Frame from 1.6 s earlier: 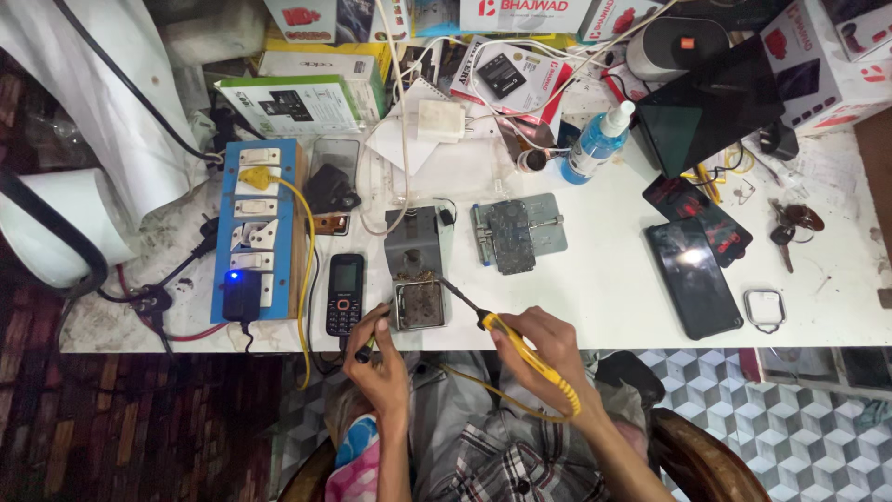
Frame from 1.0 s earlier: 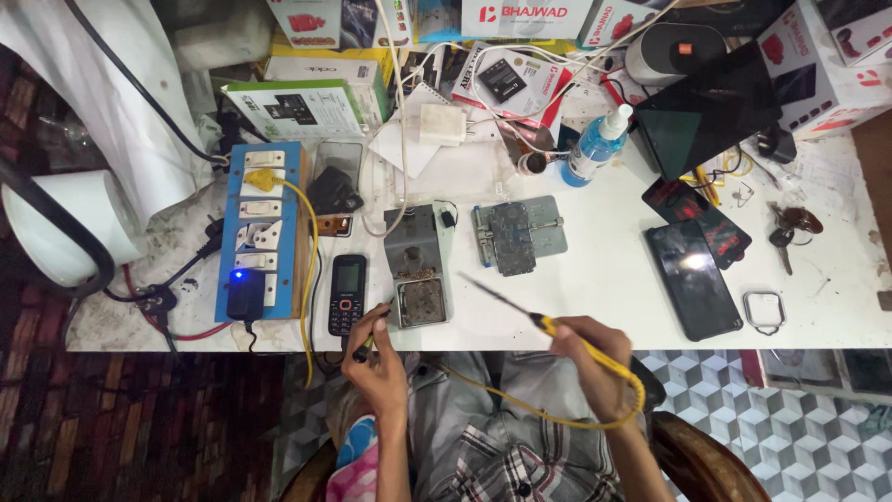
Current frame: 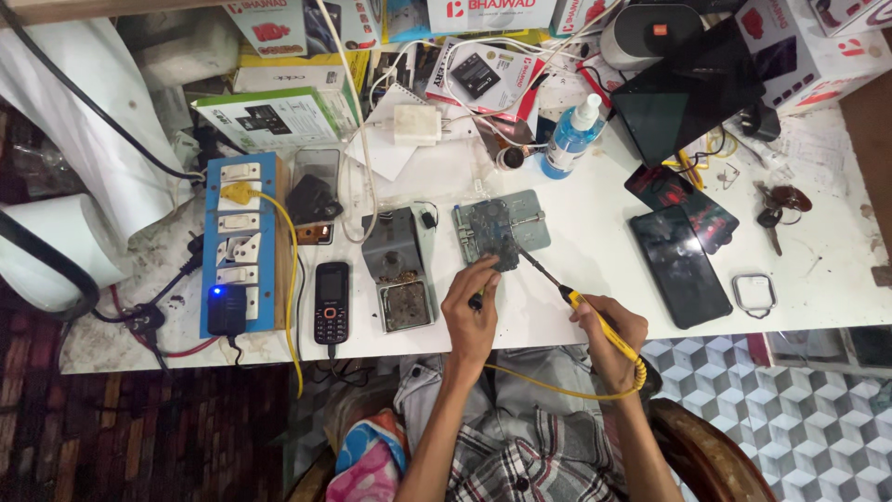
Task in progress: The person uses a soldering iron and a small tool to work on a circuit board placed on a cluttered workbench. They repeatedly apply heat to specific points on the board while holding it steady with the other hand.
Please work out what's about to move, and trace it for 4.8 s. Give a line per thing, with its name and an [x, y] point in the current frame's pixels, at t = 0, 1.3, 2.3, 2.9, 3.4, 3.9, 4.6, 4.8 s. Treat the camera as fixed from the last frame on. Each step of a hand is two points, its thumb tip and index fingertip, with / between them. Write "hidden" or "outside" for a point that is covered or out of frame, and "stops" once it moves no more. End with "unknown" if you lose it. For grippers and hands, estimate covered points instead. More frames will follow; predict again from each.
small green and black screwdriver: [477, 298] [474, 300] [475, 300] [474, 299] [472, 298] [468, 288] [458, 285] [457, 284]
left hand: [495, 276]/[497, 272] [493, 277]/[495, 273] [492, 276]/[494, 272] [492, 275]/[494, 270] [491, 275]/[494, 270] [488, 267]/[490, 261] [479, 264]/[482, 257] [478, 263]/[481, 256]

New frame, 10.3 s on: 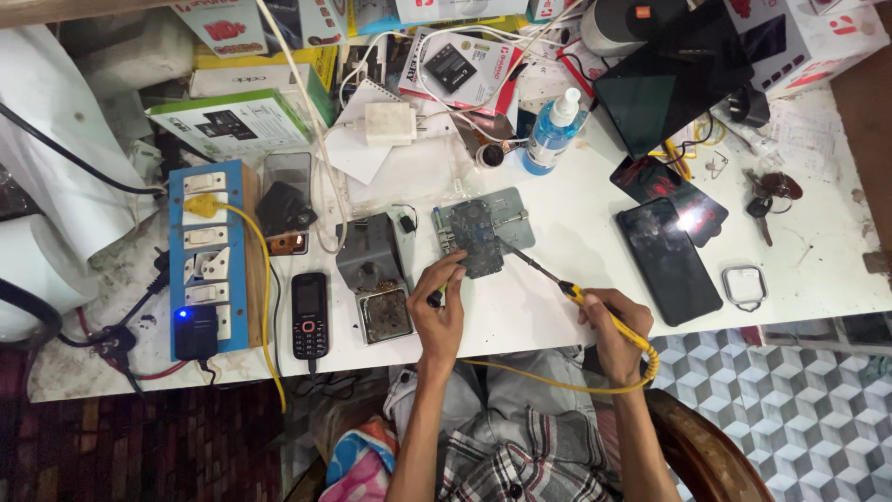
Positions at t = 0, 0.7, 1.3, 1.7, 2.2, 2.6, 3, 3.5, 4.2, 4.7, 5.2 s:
right hand: [591, 299]/[582, 297] [589, 299]/[580, 297] [589, 300]/[579, 299] [589, 297]/[581, 297] [586, 294]/[576, 293] [589, 299]/[580, 298] [588, 298]/[580, 299] [589, 301]/[580, 300] [580, 304]/[575, 300] [573, 310]/[572, 296] [581, 304]/[576, 300]

